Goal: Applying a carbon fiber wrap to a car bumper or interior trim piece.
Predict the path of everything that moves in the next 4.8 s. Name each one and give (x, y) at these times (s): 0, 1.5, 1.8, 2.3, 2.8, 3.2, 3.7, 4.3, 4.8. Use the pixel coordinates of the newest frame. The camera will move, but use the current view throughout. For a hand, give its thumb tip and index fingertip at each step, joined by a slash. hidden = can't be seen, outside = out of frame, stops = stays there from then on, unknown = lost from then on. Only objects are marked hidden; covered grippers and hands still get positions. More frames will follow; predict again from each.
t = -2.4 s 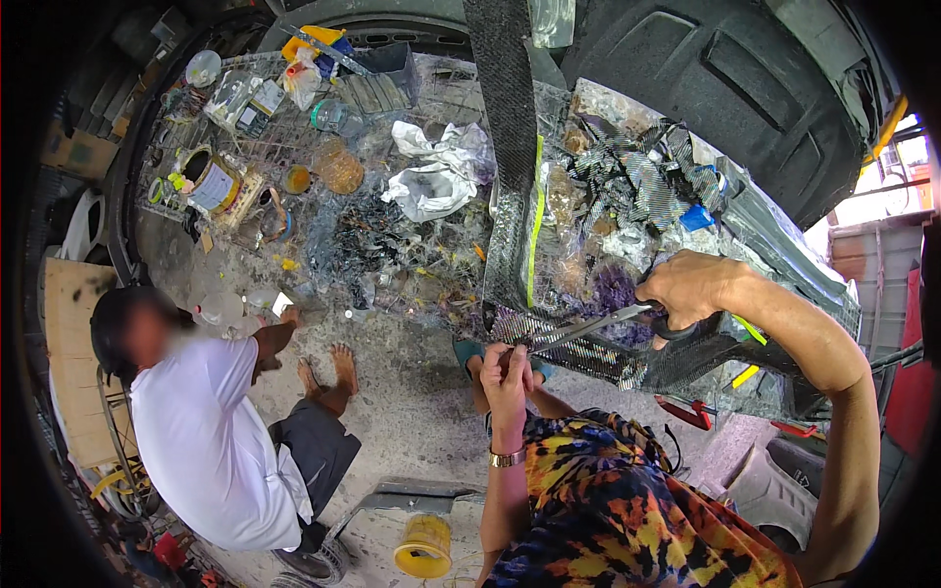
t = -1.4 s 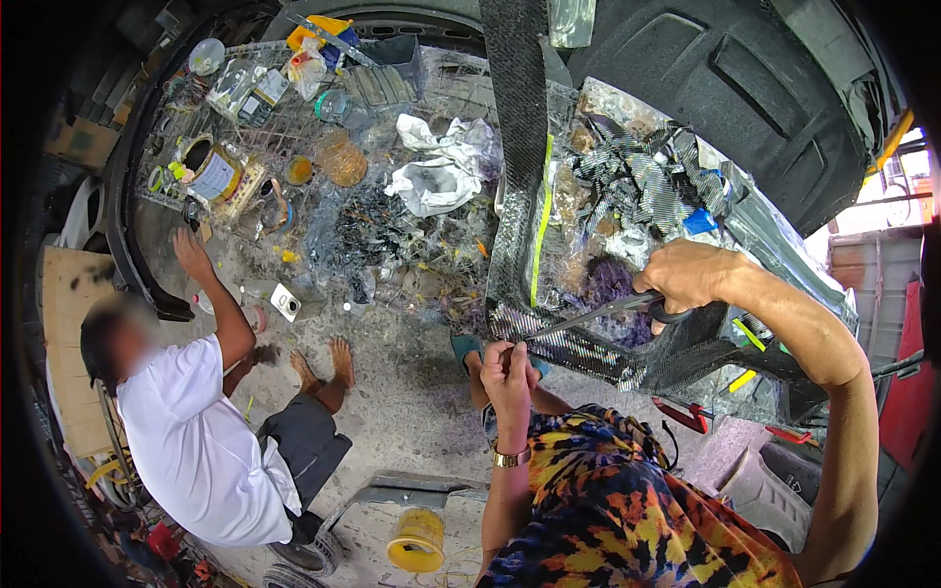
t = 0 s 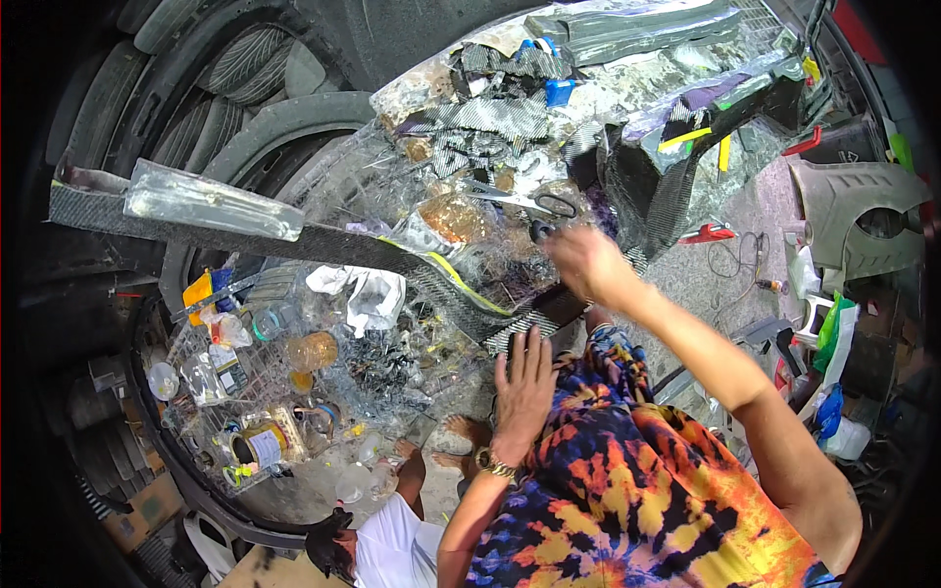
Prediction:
left hand: (556, 375)/(544, 342) (518, 377)/(520, 343) (512, 374)/(518, 341) (502, 375)/(508, 342) (509, 376)/(506, 342) (505, 377)/(495, 340) (523, 369)/(518, 331) (570, 356)/(555, 322) (567, 350)/(557, 315)
right hand: (562, 277)/(548, 252) (563, 355)/(535, 336) (559, 360)/(532, 337) (555, 361)/(525, 339) (545, 369)/(519, 342) (538, 370)/(518, 338) (559, 350)/(541, 318) (547, 216)/(545, 205) (546, 223)/(542, 201)

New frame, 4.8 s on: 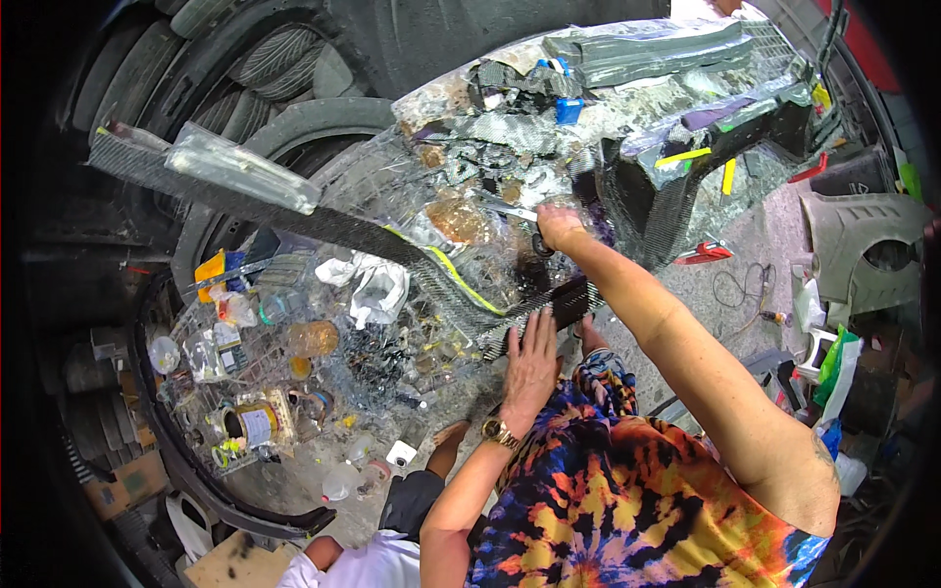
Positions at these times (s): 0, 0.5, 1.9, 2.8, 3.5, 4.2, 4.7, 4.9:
black-handled scissors: (526, 216) (527, 214) (569, 352) (564, 347) (563, 351) (553, 350) stops
left hand: (557, 355)/(549, 320) (520, 375)/(508, 338) (489, 355)/(493, 361) (496, 353)/(500, 367) (495, 354)/(502, 361) stops
right hand: (547, 235)/(544, 214) (548, 234)/(563, 226) (610, 368)/(612, 363) (601, 361)/(600, 358) (598, 366)/(607, 356) (589, 363)/(585, 363) (591, 365)/(595, 358) (589, 367)/(592, 362)

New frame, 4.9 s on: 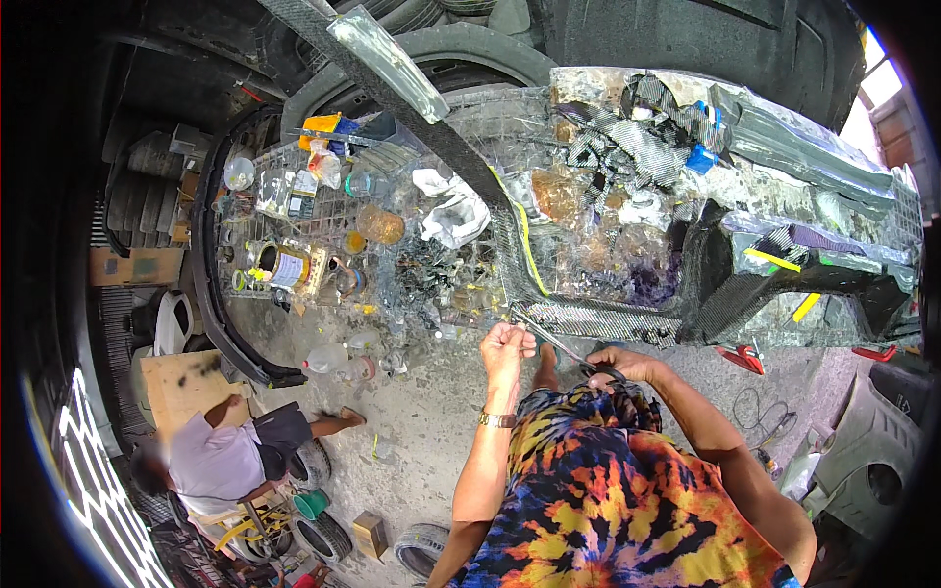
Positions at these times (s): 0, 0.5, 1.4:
black-handled scissors: (568, 350) (562, 348) (550, 342)
right hand: (588, 384)/(594, 383) (581, 378)/(590, 380) (568, 375)/(570, 376)

